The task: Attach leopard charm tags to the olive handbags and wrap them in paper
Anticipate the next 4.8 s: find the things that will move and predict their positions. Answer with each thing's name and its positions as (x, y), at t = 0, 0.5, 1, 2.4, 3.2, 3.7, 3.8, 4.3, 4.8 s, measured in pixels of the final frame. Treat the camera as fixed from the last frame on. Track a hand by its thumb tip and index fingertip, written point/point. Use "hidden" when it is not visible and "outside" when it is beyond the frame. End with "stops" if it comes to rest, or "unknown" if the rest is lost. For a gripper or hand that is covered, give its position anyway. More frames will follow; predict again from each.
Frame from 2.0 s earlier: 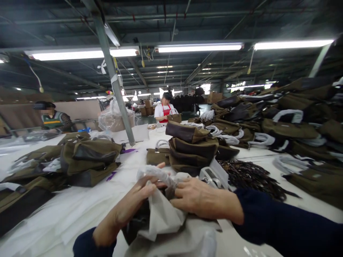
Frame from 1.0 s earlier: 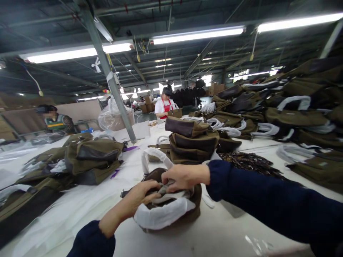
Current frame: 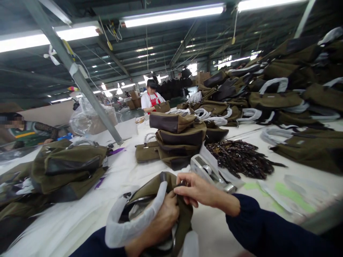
olive handbag with white-wrapped handles: (155, 218) (157, 203) (151, 206) (151, 241) (162, 229) (138, 249) (132, 256) outside (134, 256)
right hand: (176, 187)/(181, 187) (172, 172)/(172, 173) (164, 181)/(168, 180) (151, 185)/(151, 183) (159, 236)/(159, 245) outside outside (98, 245)/(102, 246) (116, 231)/(102, 236)

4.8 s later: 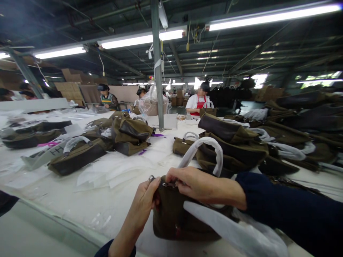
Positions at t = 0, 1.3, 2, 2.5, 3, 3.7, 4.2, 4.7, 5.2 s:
olive handbag with white-wrapped handles: (190, 213) (184, 200) (182, 200) (178, 203) (185, 207) (201, 210) (201, 207) (196, 209) (194, 206)
left hand: (160, 177)/(160, 196) (144, 169)/(145, 172) (148, 169)/(149, 171) (141, 168)/(141, 170) (142, 182)/(144, 182) (183, 178)/(182, 176) (171, 186)/(174, 188) (185, 177)/(183, 177) (174, 163)/(175, 160)
right hand: (177, 189)/(169, 185) (217, 191)/(218, 198) (205, 194)/(204, 197) (232, 205)/(233, 209) (207, 183)/(208, 173) (209, 180)/(205, 185) (219, 173)/(222, 194) (207, 175)/(202, 172) (208, 160)/(203, 151)

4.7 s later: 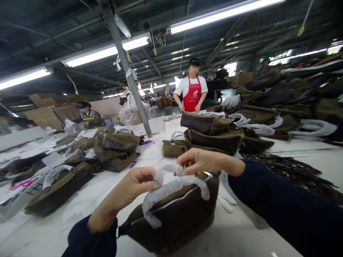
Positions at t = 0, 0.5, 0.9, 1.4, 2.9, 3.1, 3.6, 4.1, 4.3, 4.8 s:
olive handbag with white-wrapped handles: (174, 216) (175, 212) (178, 214) (177, 213) (161, 207) (162, 209) (148, 220) (148, 217) (147, 215) (148, 221)
narrow white paper strip: hidden hidden hidden hidden (210, 186) (193, 174) (176, 184) (152, 177) (150, 168) (145, 167)
left hand: (160, 185)/(160, 185) (151, 173)/(152, 169) (158, 183)/(160, 174) (175, 171)/(170, 175) (152, 163)/(149, 175) (152, 164)/(150, 177) (143, 168)/(148, 173) (147, 174)/(147, 174) (138, 157)/(135, 163) (140, 162)/(138, 169)
right hand: (181, 177)/(178, 174) (183, 161)/(177, 153) (176, 164)/(178, 163) (174, 159)/(175, 156) (204, 176)/(203, 178) (193, 168)/(191, 171) (172, 182)/(171, 171) (150, 183)/(152, 176) (161, 177)/(164, 189) (156, 175)/(154, 167)

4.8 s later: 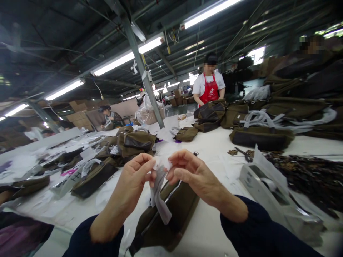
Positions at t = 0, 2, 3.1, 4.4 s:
olive handbag with white-wrapped handles: (166, 213) (177, 208) (179, 213) (175, 219)
narrow white paper strip: (162, 163) (169, 163) (169, 164) (158, 164)
left hand: (158, 159)/(156, 165) (168, 162)/(162, 155) (176, 175)/(171, 159) (154, 167)/(160, 159)
right hand: (172, 172)/(171, 164) (169, 166)/(176, 172) (159, 158)/(156, 174) (225, 225)/(224, 232)

